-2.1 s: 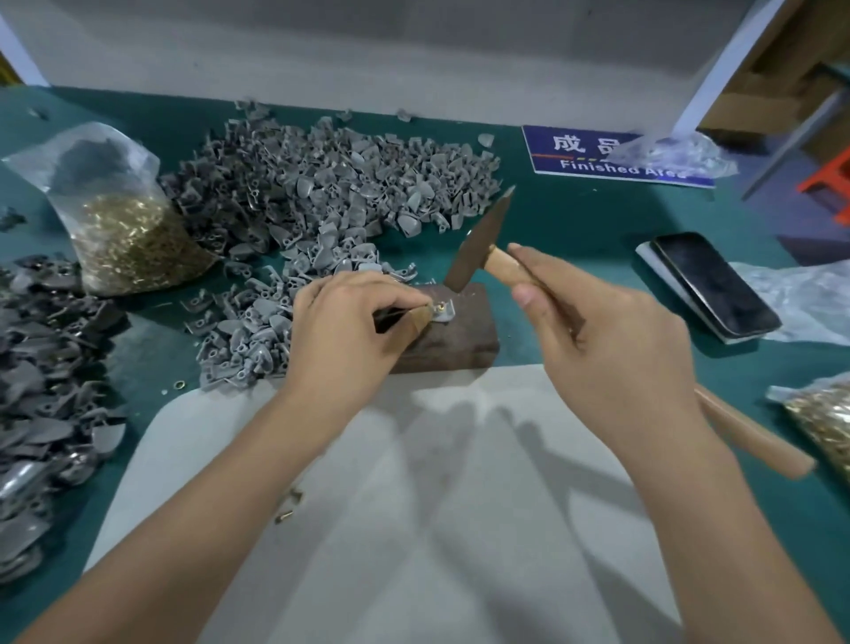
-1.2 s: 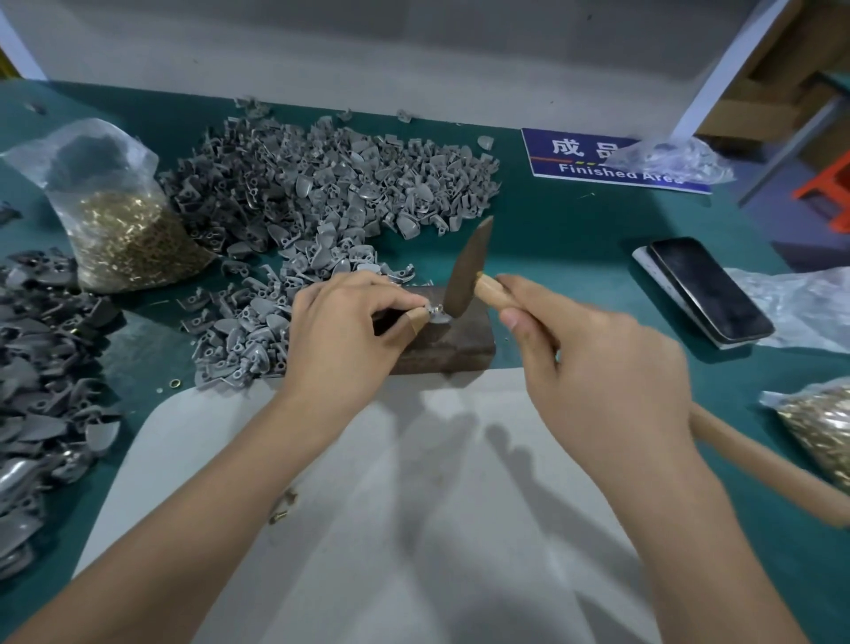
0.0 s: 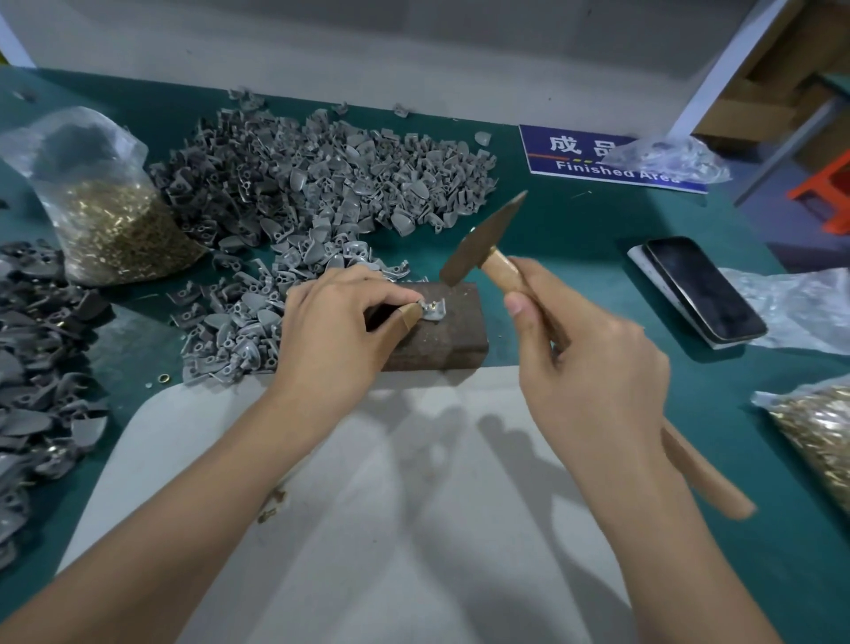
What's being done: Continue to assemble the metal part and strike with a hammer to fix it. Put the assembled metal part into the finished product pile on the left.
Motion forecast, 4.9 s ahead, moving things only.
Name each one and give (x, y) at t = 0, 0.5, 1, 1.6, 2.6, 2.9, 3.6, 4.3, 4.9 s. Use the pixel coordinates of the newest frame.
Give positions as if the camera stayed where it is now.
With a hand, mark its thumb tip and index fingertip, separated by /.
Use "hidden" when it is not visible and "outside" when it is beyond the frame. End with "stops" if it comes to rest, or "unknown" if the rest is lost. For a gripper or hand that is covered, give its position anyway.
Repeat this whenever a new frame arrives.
wooden-handled hammer: (574, 345) (661, 258) (608, 326) (526, 483) stops
left hand: (419, 304)/(423, 297) (419, 303)/(422, 298) (256, 333)/(264, 324) outside (17, 468)/(28, 475) (158, 463)/(164, 470) (255, 371)/(240, 349) (269, 349)/(236, 362) (260, 352)/(241, 343)
right hand: (520, 296)/(511, 271) (679, 250)/(663, 200) (609, 353)/(602, 300) (403, 441)/(388, 431) (224, 395)/(208, 387) (310, 456)/(297, 440) (291, 426)/(294, 434) (478, 324)/(478, 317) (463, 322)/(463, 322)

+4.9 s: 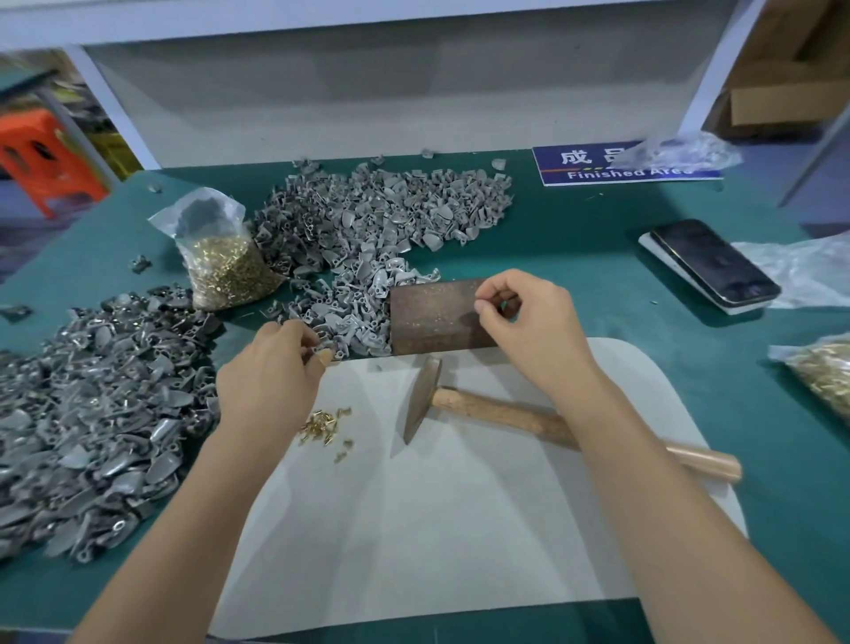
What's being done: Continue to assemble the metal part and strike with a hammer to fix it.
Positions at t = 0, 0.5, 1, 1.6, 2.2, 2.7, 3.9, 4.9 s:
small grey metal part: hidden (360, 302) (413, 313) (462, 300) (453, 302) stops
left hand: (328, 344)/(314, 339) (362, 302)/(357, 293) (404, 309)/(404, 300) (454, 299)/(453, 295) (441, 301)/(446, 293) stops
right hand: (482, 306)/(480, 304) (481, 302)/(479, 303) (480, 302)/(476, 304) (480, 294)/(474, 298) (461, 292)/(457, 299) (456, 290)/(452, 297) stops

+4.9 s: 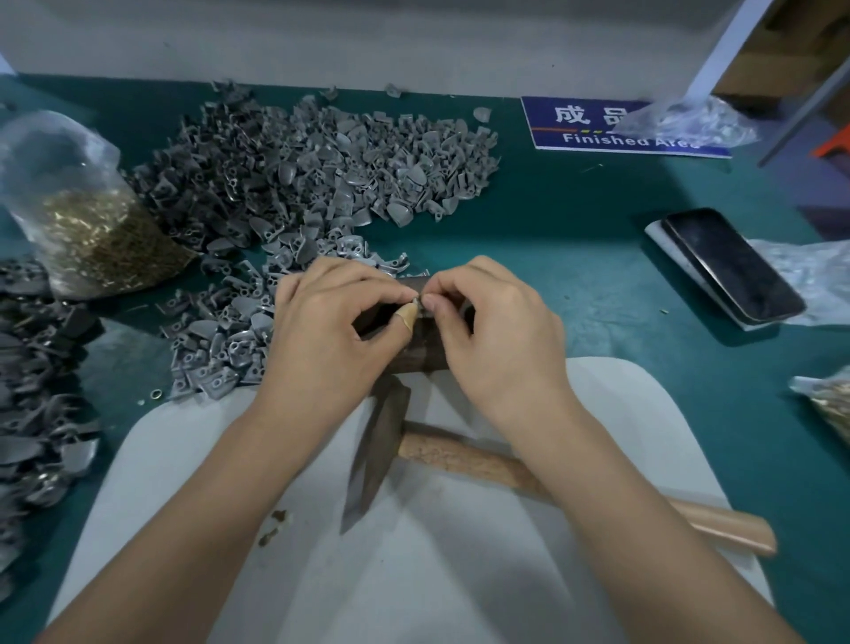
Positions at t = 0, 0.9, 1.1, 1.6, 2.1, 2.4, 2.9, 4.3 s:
wooden-handled hammer: (518, 475) (518, 475) (518, 475) (524, 468) (643, 360) (627, 325) (597, 346) (591, 369)
right hand: (433, 294)/(426, 299) (431, 281)/(422, 291) (429, 289)/(423, 297) (474, 488)/(478, 447) (586, 367)/(586, 322) (551, 268)/(559, 285) (535, 282)/(532, 300) (517, 301)/(512, 320)

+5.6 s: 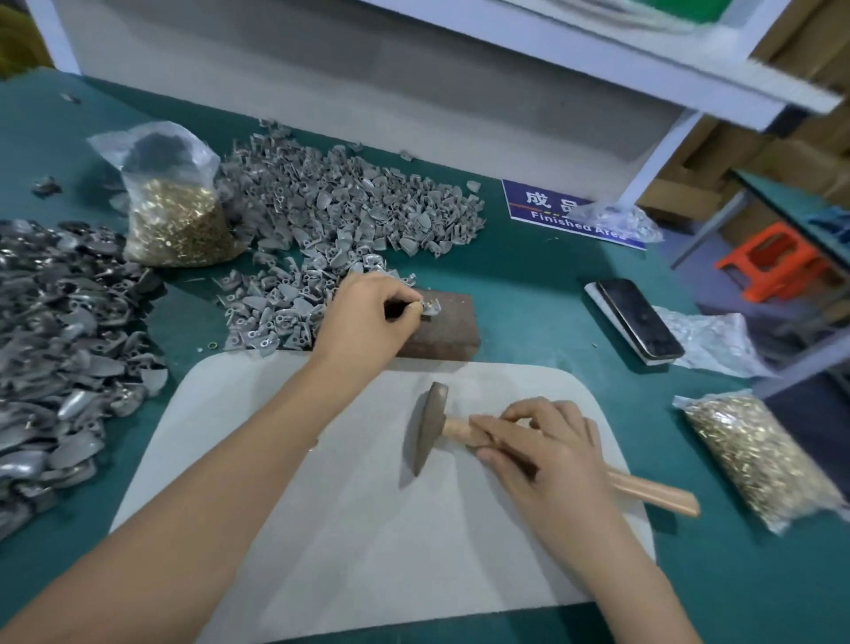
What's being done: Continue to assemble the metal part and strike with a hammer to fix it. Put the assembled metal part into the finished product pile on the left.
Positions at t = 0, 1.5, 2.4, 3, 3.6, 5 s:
small grey metal part: hidden hidden hidden hidden (426, 284) (427, 309)
left hand: (416, 303)/(426, 305) (212, 460)/(219, 451) (308, 321)/(307, 304) (342, 273)/(351, 256) (421, 268)/(432, 267) (431, 327)/(430, 302)
right hand: (483, 452)/(478, 421) (306, 421)/(301, 420) (384, 354)/(380, 350) (437, 318)/(426, 306) (442, 305)/(441, 300) (438, 300)/(440, 296)

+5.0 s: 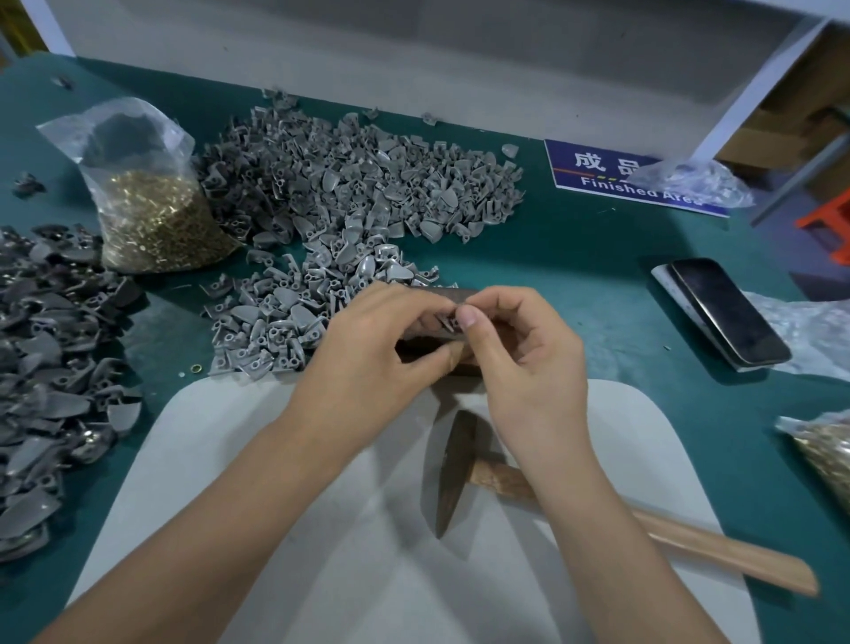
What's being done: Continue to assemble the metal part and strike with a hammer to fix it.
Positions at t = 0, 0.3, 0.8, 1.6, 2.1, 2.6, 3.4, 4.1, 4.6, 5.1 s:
wooden-handled hammer: (584, 507) (584, 507) (584, 507) (584, 507) (584, 507) (584, 507) (584, 507) (662, 442) (634, 369) (619, 375)
left hand: (457, 344)/(456, 313) (450, 328)/(455, 307) (441, 331)/(445, 323) (443, 331)/(446, 320) (442, 328)/(446, 319) (448, 333)/(447, 321) (449, 327)/(449, 316) stops
right hand: (466, 311)/(467, 307) (490, 300)/(488, 298) (485, 308)/(482, 303) (456, 324)/(451, 340) (454, 325)/(453, 332) (463, 325)/(456, 336) (458, 326)/(449, 331) (593, 383)/(572, 396) (541, 300)/(533, 271) (560, 301)/(548, 270)

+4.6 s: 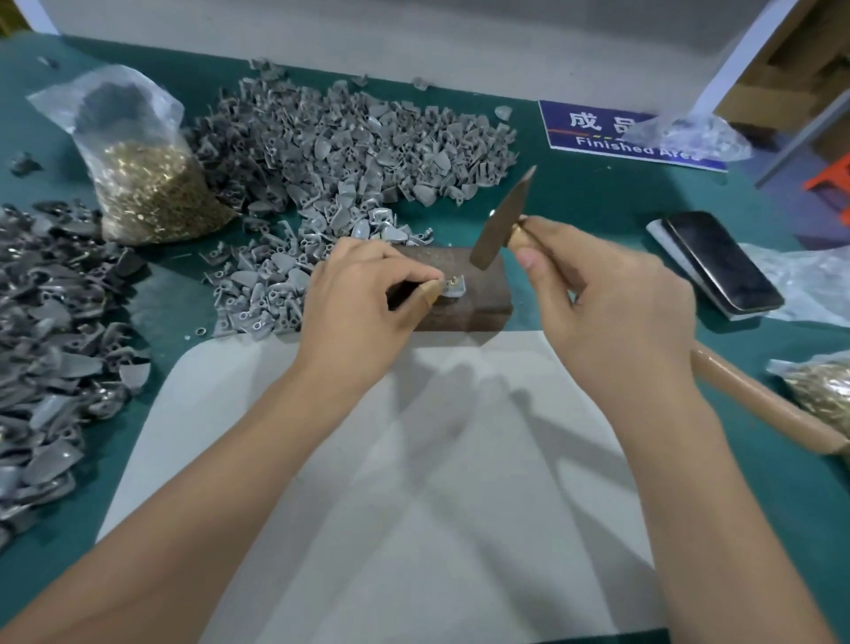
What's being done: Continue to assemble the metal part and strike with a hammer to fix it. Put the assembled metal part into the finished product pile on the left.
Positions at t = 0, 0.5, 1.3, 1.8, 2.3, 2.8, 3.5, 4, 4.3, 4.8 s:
wooden-handled hammer: (622, 308) (607, 313) (588, 313) (607, 419) (572, 429) stops
small grey metal part: (453, 287) (454, 285) (452, 286) (452, 284) (454, 289) (261, 298) (5, 373) hidden hidden hidden
left hand: (441, 277)/(442, 273) (439, 277)/(442, 272) (439, 277)/(443, 271) (436, 271)/(441, 265) (438, 276)/(443, 272) (228, 297)/(241, 280) outside (238, 405)/(249, 381) (236, 390)/(248, 380) (305, 325)/(294, 302)
right hand: (530, 245)/(522, 220) (547, 244)/(536, 215) (533, 253)/(522, 217) (519, 393)/(512, 357) (497, 320)/(493, 304) (288, 278)/(275, 271) (50, 347)/(27, 355) (312, 414)/(306, 402) (310, 406)/(290, 398) (407, 339)/(396, 334)

